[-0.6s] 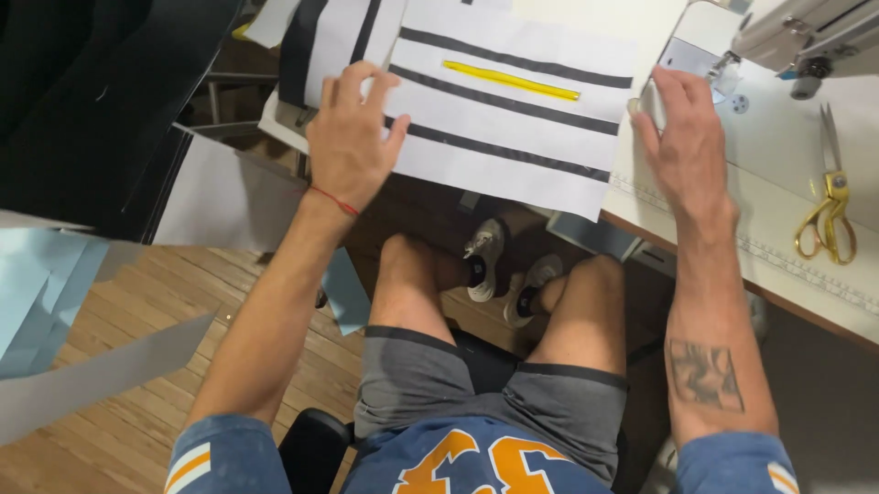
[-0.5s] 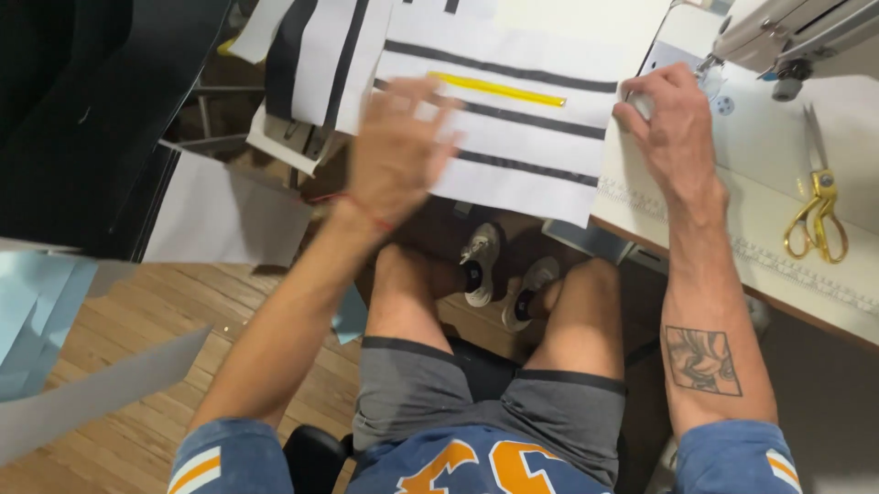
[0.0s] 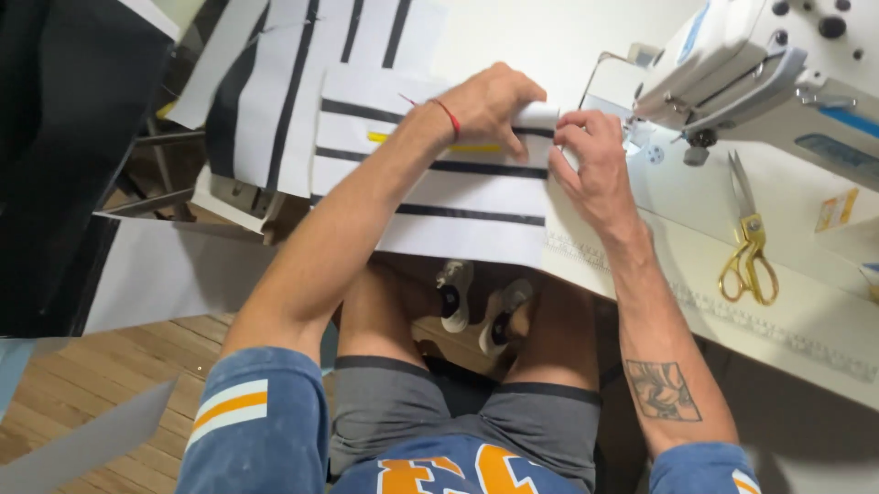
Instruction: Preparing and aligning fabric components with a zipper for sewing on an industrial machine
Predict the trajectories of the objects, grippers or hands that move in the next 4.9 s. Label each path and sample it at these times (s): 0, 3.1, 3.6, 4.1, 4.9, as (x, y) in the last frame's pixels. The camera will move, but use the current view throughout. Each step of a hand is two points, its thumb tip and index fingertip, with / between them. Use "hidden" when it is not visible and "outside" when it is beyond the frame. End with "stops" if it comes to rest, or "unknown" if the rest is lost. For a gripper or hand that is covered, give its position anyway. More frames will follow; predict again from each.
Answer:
striped white panel with yellow zipper: (437, 162) hidden hidden (573, 207) (503, 122)
left hand: (527, 177)/(523, 132) (410, 284)/(415, 280) (398, 339)/(401, 325) (392, 384)/(395, 363) (274, 196)/(308, 170)

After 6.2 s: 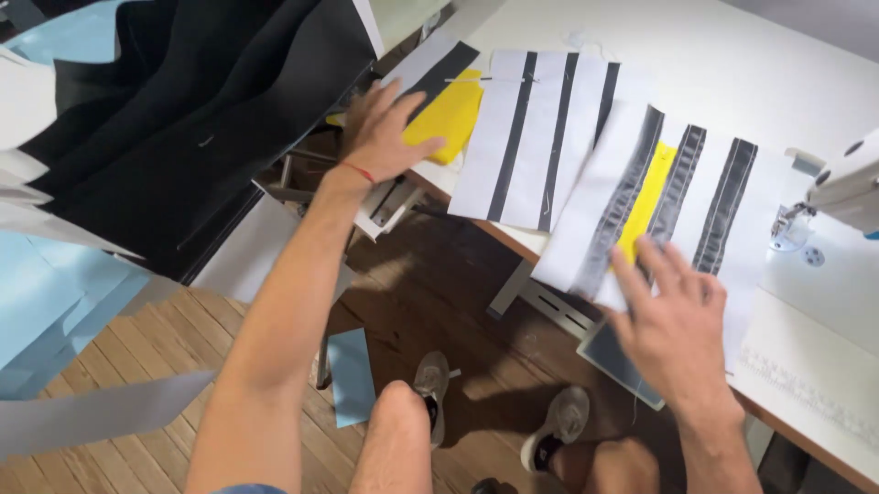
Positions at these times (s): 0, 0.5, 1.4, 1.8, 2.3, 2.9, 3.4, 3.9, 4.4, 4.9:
striped white panel with yellow zipper: (666, 220) (678, 216) (678, 216) (678, 216) (655, 218) (759, 32) (729, 71) (620, 211) (616, 226) (633, 222)
narrow black and white fabric strip: (426, 80) (446, 99) (454, 100) (435, 161) (442, 149) (541, 223) (557, 188) (505, 90) (467, 83) (489, 72)
thin black and silver tool: (488, 80) (488, 80) (488, 80) (509, 75) (721, 14) stops
left hand: (445, 145)/(424, 94) (445, 135)/(427, 100) (445, 68)/(450, 53) (483, 173)/(480, 171) (449, 177)/(456, 172) (529, 222)/(539, 218) (544, 168)/(565, 146) (486, 117)/(507, 59) (558, 82)/(569, 47) (546, 266)/(566, 254)
right hand: (603, 310)/(614, 245) (484, 206)/(478, 180) (453, 183)/(449, 166) (514, 86)/(516, 82) (623, 135)/(663, 116) outside outside (716, 237)/(772, 203) (722, 224)/(768, 192) (739, 235)/(794, 194)

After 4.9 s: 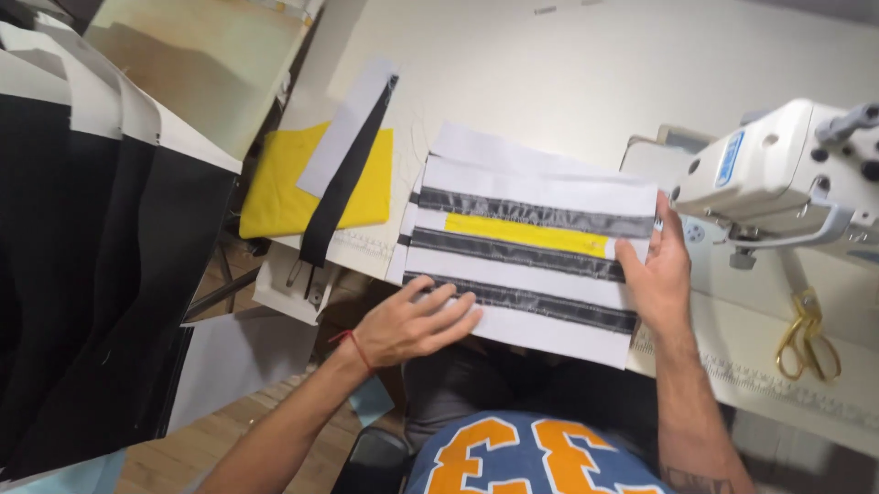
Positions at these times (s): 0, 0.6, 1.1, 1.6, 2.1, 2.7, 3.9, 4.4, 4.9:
striped white panel with yellow zipper: (529, 258) (522, 244) (517, 227) (508, 233) (520, 254) (573, 256) (515, 244) hidden hidden
white panel with three black stripes: (494, 148) hidden hidden hidden hidden hidden (429, 317) (528, 256) (518, 254)
left hand: (462, 328)/(475, 314) (423, 298)/(438, 286) (429, 289)/(438, 266) (486, 175)/(497, 135) (481, 186)/(484, 177) (537, 191)/(536, 179) (430, 166)/(398, 194) (422, 250)/(435, 249) (419, 275)/(451, 252)
right hand: (622, 243)/(661, 192) (626, 254)/(662, 216) (611, 224)/(640, 197) (594, 234)/(649, 196) (616, 231)/(616, 233) (652, 316)/(661, 269) (619, 147)/(630, 157) (690, 347)/(683, 333) (596, 388)/(590, 339)

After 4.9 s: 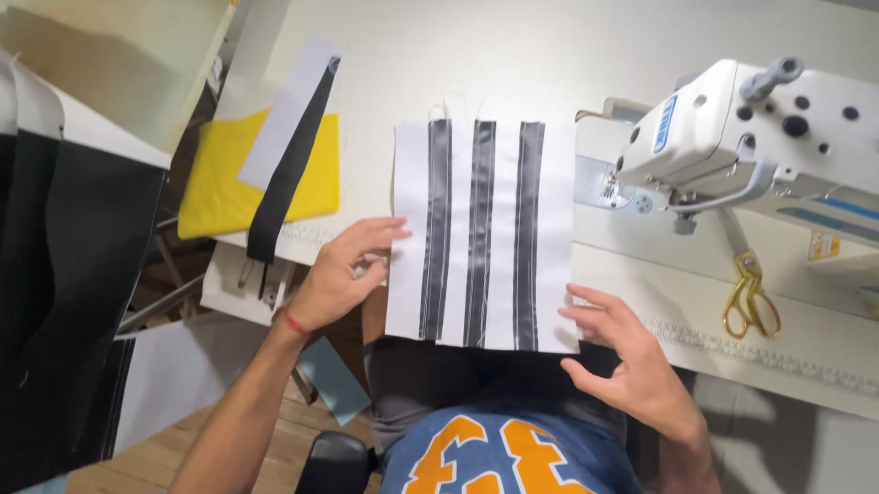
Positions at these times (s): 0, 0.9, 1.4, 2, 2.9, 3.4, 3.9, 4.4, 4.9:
striped white panel with yellow zipper: hidden hidden hidden hidden (479, 185) (486, 115) (449, 191) (445, 268) (475, 265)
white panel with three black stripes: (481, 233) (492, 235) (487, 247) (484, 242) hidden hidden (486, 120) stops
left hand: (381, 262)/(412, 236) (422, 158)/(408, 169) (420, 167)/(394, 130) (414, 192)/(384, 131) (395, 129)/(381, 102) (400, 35)/(401, 44) (399, 105)/(399, 113) (428, 171)/(425, 156) (484, 267)/(475, 215)
right hand: (566, 363)/(557, 314) (571, 292)/(591, 230) (569, 291)/(567, 261) (559, 270)/(591, 215) (469, 279)/(469, 254) (457, 214)/(467, 176) (454, 172)/(470, 160) (467, 221)/(470, 216) (510, 218)/(514, 224)

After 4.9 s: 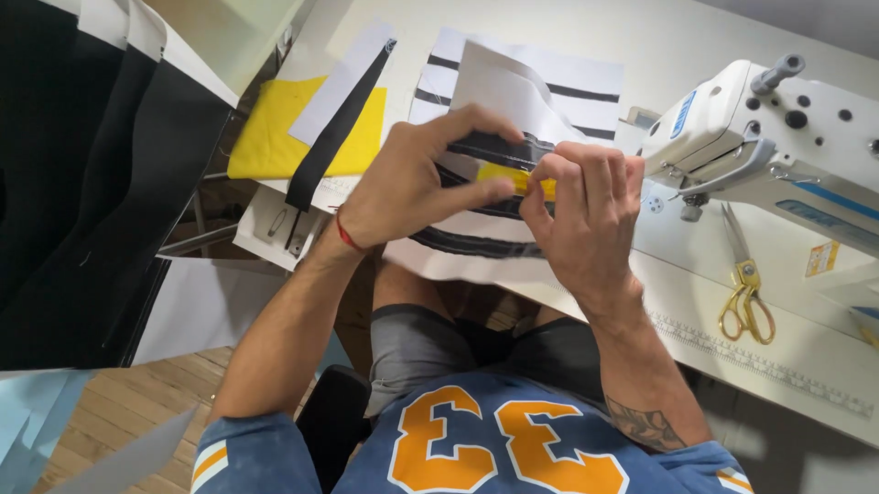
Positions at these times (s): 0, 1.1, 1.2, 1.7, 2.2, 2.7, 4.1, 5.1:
striped white panel with yellow zipper: (505, 199) (491, 216) (488, 221) (509, 225) (509, 224) (514, 224) (506, 228) (506, 228)
narrow black and white fabric strip: (343, 110) (343, 110) (343, 110) (343, 110) (343, 110) (343, 110) (358, 100) (380, 64)
yellow fabric piece: (291, 132) (291, 132) (291, 132) (291, 132) (291, 132) (291, 132) (291, 132) (403, 118)
left hand: (517, 190)/(516, 142) (446, 190)/(454, 132) (444, 192)/(449, 135) (472, 200)/(477, 186) (473, 196)/(472, 191) (469, 225)/(477, 200) (373, 175)/(357, 145) (366, 92)/(354, 100)
right hand: (540, 170)/(544, 172) (553, 228)/(580, 189) (555, 235)/(585, 200) (571, 228)/(582, 206) (551, 219)/(558, 210) (572, 236)/(564, 217) (548, 255)/(553, 230) (424, 52)/(423, 48)

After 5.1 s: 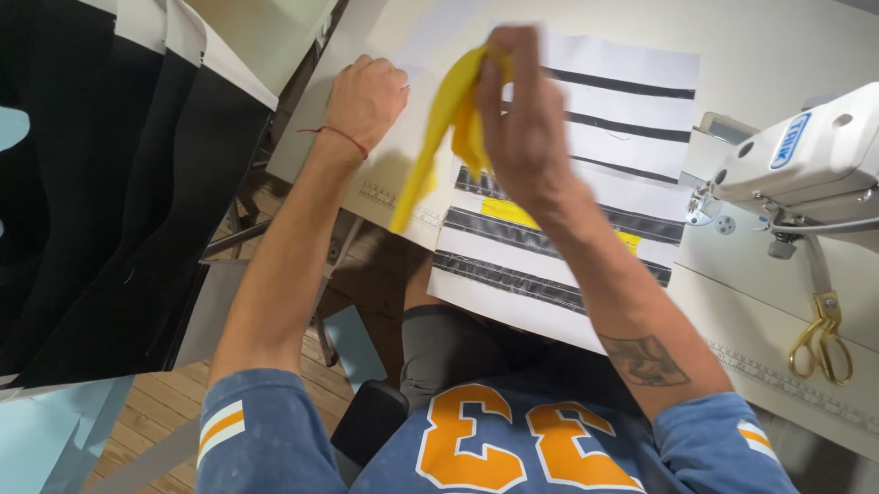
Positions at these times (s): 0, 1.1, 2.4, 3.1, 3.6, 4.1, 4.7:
narrow black and white fabric strip: (419, 55) (399, 103) stops
yellow fabric piece: (450, 123) (539, 372) (625, 317) (609, 363) (470, 291) (464, 309) (534, 345)
left hand: (404, 86)/(391, 94) (547, 328)/(573, 331) (529, 243)/(533, 227) (555, 333)/(577, 327) (451, 275)/(466, 258) (463, 277)/(487, 298) (493, 328)/(502, 328)
right hand: (488, 61)/(488, 56) (545, 439)/(557, 352) (658, 318)/(648, 275) (659, 394)/(650, 368) (779, 321)/(798, 385) outside (601, 360)/(579, 361)

